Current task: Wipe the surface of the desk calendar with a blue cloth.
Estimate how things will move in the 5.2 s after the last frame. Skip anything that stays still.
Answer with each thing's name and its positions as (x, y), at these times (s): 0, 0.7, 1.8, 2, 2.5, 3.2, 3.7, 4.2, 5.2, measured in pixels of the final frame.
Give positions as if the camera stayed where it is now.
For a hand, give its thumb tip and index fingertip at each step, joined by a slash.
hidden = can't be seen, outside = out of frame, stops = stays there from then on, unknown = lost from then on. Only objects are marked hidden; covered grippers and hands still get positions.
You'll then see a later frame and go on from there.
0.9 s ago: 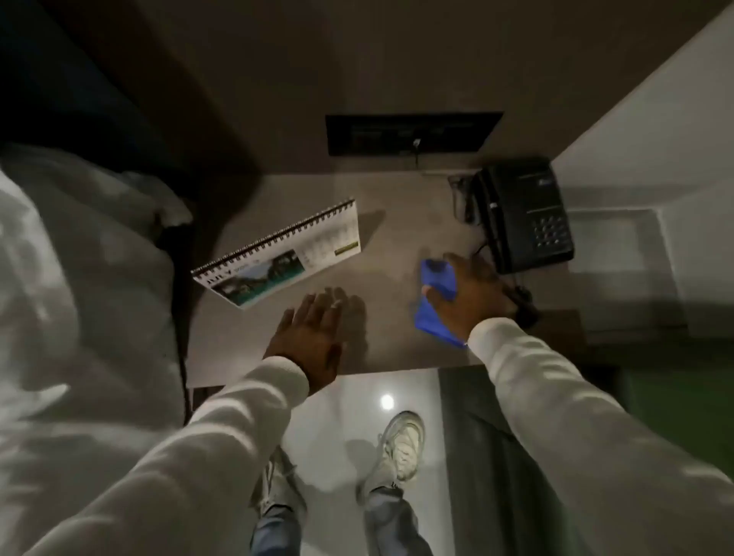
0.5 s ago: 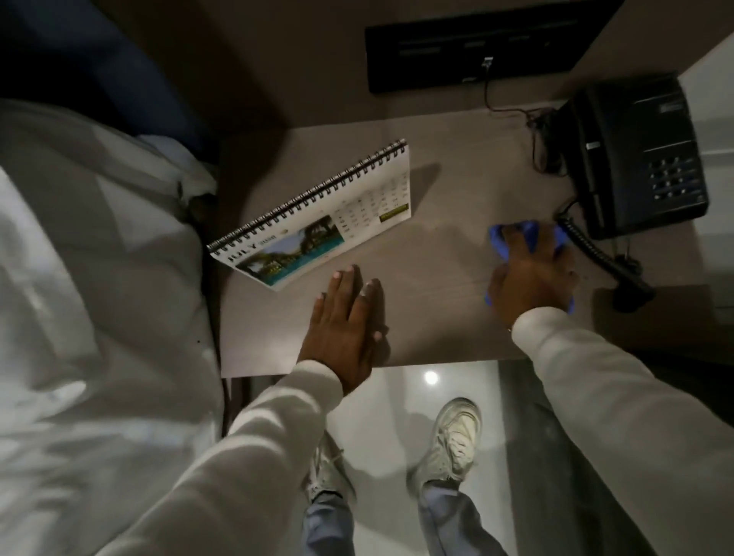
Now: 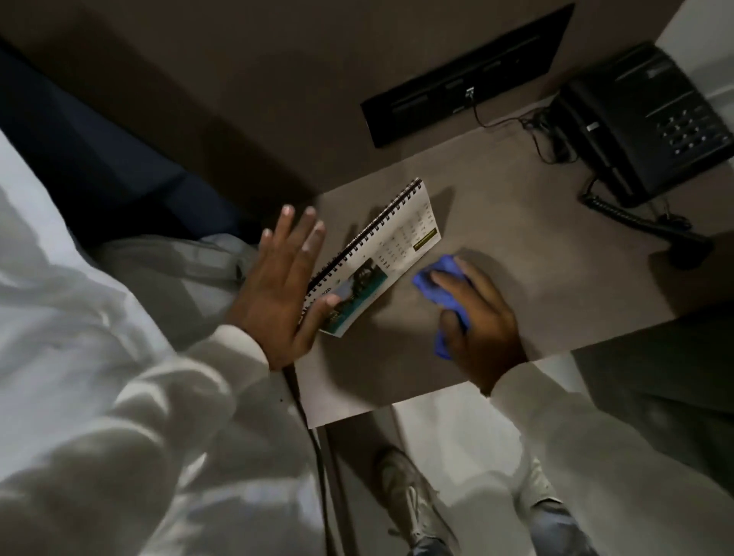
blue cloth: (445, 298) (358, 290) (396, 256) (382, 278) (392, 272) (395, 255) (383, 274) (375, 296) (418, 327)
left hand: (335, 292)/(317, 224) (349, 314)/(357, 229) (388, 280)/(397, 199) (386, 280)/(396, 202) (387, 277)/(400, 203) (393, 277)/(403, 205) (394, 277)/(403, 205) (393, 276)/(403, 204) (383, 281)/(396, 207)
right hand: (452, 301)/(438, 273) (350, 306)/(362, 275) (380, 273)/(401, 240) (365, 297)/(382, 267) (378, 291)/(395, 259) (372, 272)/(396, 240) (363, 287)/(381, 256) (359, 308)/(377, 278) (417, 323)/(411, 288)

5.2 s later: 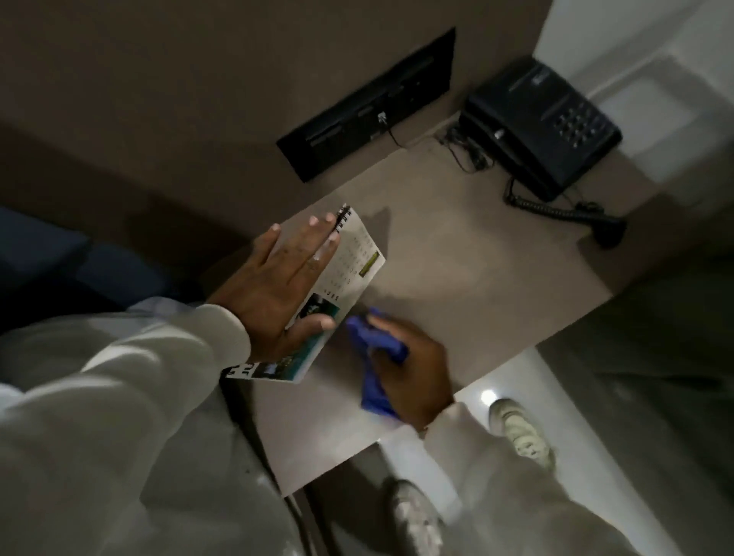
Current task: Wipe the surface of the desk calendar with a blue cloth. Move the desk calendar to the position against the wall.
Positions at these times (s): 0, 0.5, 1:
blue cloth: (377, 358) (487, 270) (507, 299)
spiral-bound desk calendar: (319, 298) (311, 301) (302, 273)
left hand: (332, 316)/(331, 238) (226, 377)/(211, 369) (169, 308)/(219, 293)
right hand: (377, 352)/(363, 317) (478, 276)/(466, 241) (380, 216)/(362, 176)

